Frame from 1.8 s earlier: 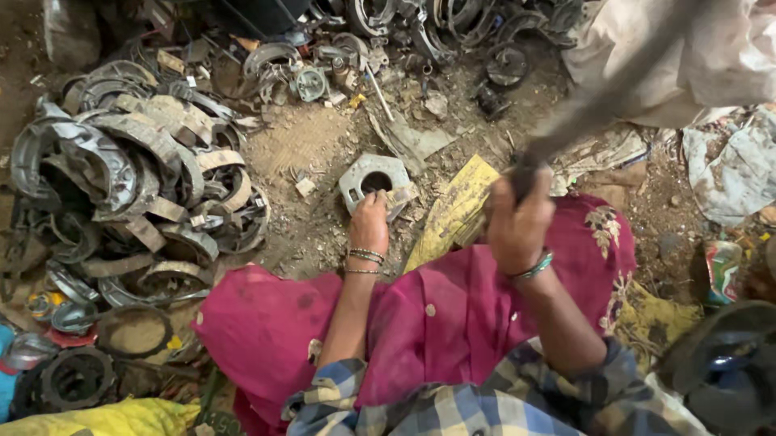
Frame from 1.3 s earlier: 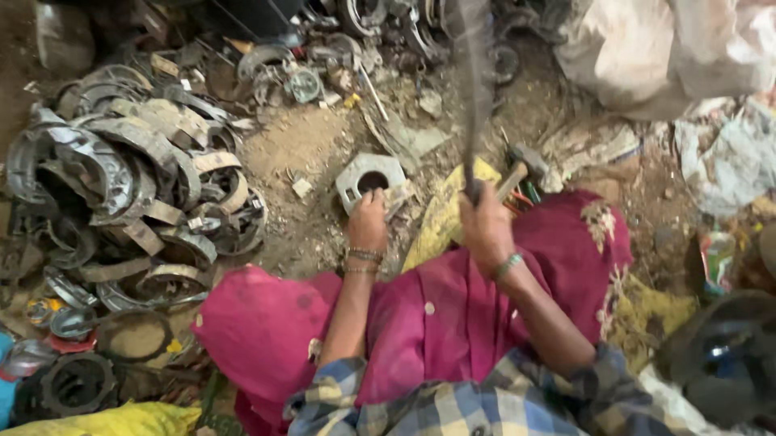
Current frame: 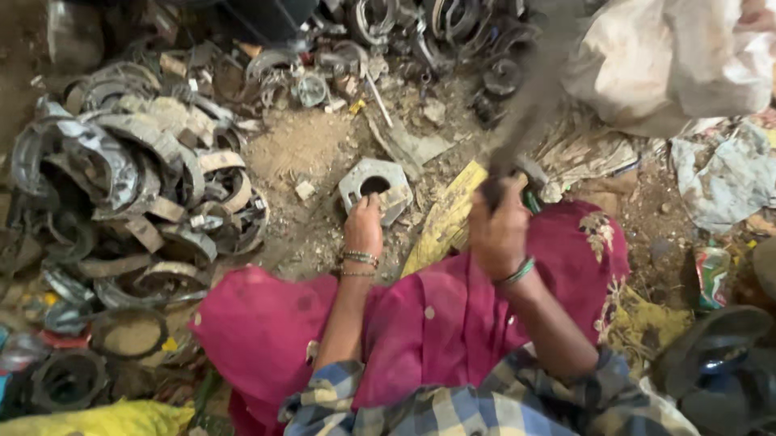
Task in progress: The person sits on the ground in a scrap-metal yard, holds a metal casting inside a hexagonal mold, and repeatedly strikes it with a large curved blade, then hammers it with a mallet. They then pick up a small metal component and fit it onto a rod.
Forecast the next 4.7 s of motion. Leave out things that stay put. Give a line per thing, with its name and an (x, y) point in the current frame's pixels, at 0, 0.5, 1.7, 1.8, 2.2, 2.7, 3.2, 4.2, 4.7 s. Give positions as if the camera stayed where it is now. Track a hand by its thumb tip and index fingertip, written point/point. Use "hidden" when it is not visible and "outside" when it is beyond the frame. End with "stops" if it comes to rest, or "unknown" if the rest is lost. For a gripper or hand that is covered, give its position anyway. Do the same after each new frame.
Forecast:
large curved blade: (531, 103) (438, 131) (438, 145) (490, 103) (405, 169) (411, 170) (531, 110) (471, 101) (435, 152)
right hand: (479, 199)/(488, 190) (451, 223)/(464, 215) (450, 224)/(463, 216) (470, 209)/(479, 201) (430, 233)/(444, 228) (438, 226)/(448, 222) (460, 215)/(469, 209) (461, 209)/(468, 204) (446, 221)/(458, 214)

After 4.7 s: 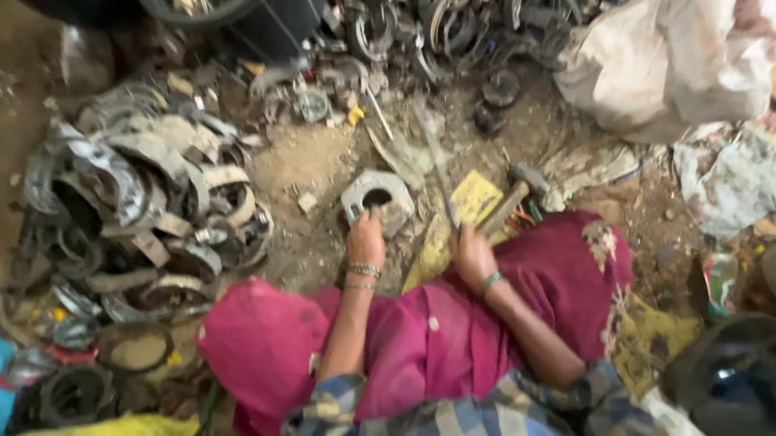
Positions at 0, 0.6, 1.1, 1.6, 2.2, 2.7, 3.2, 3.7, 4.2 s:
large curved blade: (436, 163) (440, 189) (407, 195) (611, 155) (611, 137) (566, 120) (479, 128) (443, 182) (410, 199)
right hand: (449, 231)/(460, 224) (449, 243)/(461, 236) (447, 251)/(451, 250) (475, 221)/(478, 221) (477, 219)/(480, 220) (489, 214)/(493, 209) (474, 225)/(482, 221) (451, 243)/(464, 237) (447, 248)/(457, 241)

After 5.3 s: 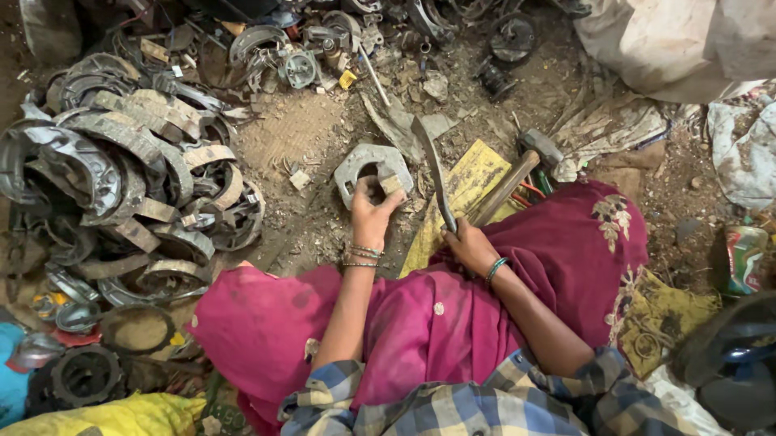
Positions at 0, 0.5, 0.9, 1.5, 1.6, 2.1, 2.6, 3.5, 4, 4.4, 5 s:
large curved blade: (436, 176) (436, 175) (437, 176) (441, 134) (411, 166) (479, 107) (636, 92) (435, 124) (424, 146) (512, 98) (461, 103)
curved metal brake shoe casting: (383, 185) (387, 187) (389, 190) (391, 183) (390, 183) (398, 183) stops
left hand: (401, 191)/(385, 178) (385, 189)/(367, 173) (389, 189)/(384, 182) (386, 181)/(388, 180) (390, 181)/(392, 178) (396, 181)/(398, 179) (397, 180)/(399, 177) (403, 179)/(398, 178) (401, 177)/(395, 175) (398, 179)/(400, 178) (393, 180)/(396, 178)
right hand: (443, 230)/(455, 231) (443, 232)/(457, 233) (441, 231)/(456, 229) (452, 234)/(463, 219) (449, 236)/(460, 225) (465, 226)/(478, 215) (487, 216)/(497, 207) (454, 214)/(466, 204) (449, 212)/(461, 197) (471, 204)/(480, 199) (459, 212)/(468, 206)

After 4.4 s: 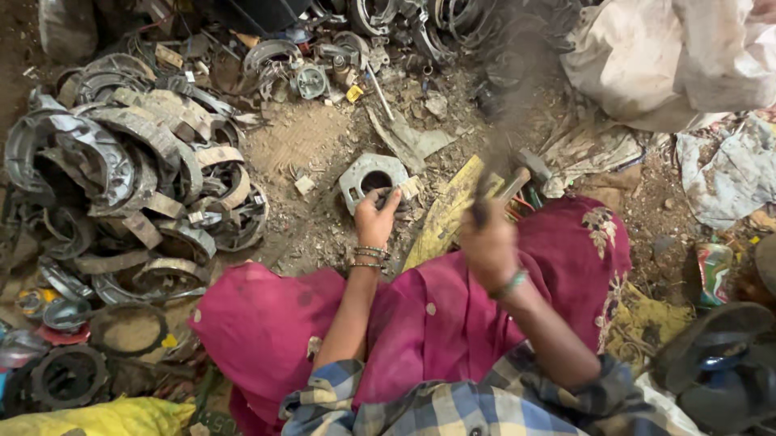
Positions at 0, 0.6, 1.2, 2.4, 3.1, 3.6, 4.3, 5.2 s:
large curved blade: (507, 119) (459, 122) (435, 126) (409, 173) (414, 157) (409, 169) (416, 154) (655, 125)
right hand: (467, 216)/(475, 211) (454, 224)/(463, 218) (450, 217)/(452, 224) (441, 225)/(451, 220) (440, 226)/(453, 214) (441, 229)/(450, 224) (444, 221)/(456, 215) (505, 207)/(514, 201)

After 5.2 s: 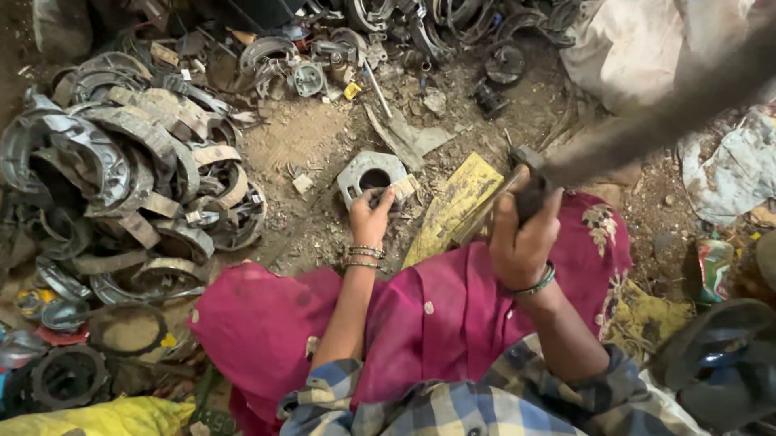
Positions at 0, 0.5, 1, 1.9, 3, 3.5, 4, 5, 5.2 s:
large curved blade: (655, 121) (485, 93) (439, 139) (606, 109) (568, 104) (452, 108) (420, 156) (441, 129) (418, 157)
right hand: (504, 204)/(513, 199) (471, 208)/(484, 198) (457, 226)/(471, 217) (486, 207)/(491, 203) (486, 208)/(496, 203) (455, 215)/(467, 206) (451, 233)/(461, 222) (446, 224)/(455, 220) (440, 229)/(452, 221)

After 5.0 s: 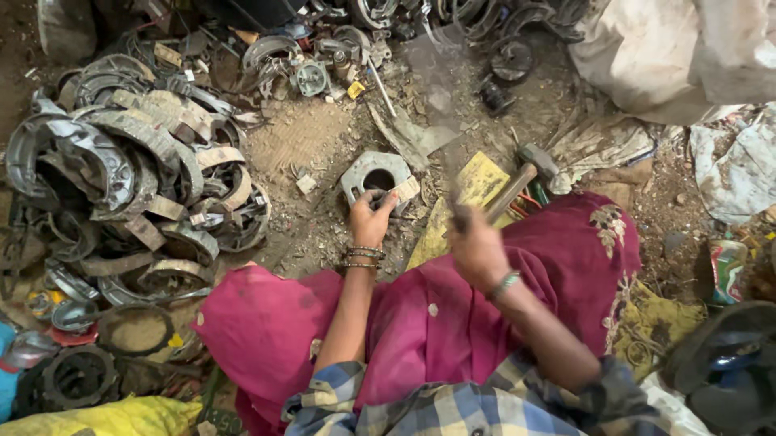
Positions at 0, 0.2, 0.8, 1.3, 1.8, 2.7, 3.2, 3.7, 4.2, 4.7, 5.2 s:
large curved blade: (446, 127) (423, 156) (413, 170) (412, 169) (498, 146) (436, 169) (451, 170) (451, 166) (448, 168) stops
curved metal brake shoe casting: (394, 194) (391, 194) (393, 197) (388, 191) (389, 191) (386, 191) (388, 186) (94, 179) (131, 196) stops
left hand: (395, 192)/(390, 194) (394, 192)/(385, 192) (397, 193)/(391, 195) (386, 190)/(384, 196) (386, 189)/(384, 195) (386, 186)/(381, 190) (393, 174)/(388, 173) (145, 133)/(89, 131) (226, 152)/(179, 139) (287, 194)/(264, 178) (305, 194)/(289, 178)
right hand: (451, 224)/(460, 219) (445, 228)/(457, 220) (444, 235)/(455, 226) (450, 238)/(460, 230) (466, 233)/(479, 222) (451, 222)/(461, 214) (453, 207)/(458, 189) (444, 208)/(448, 198) (441, 212)/(444, 202) (431, 219)/(437, 207) (431, 222)/(436, 209)

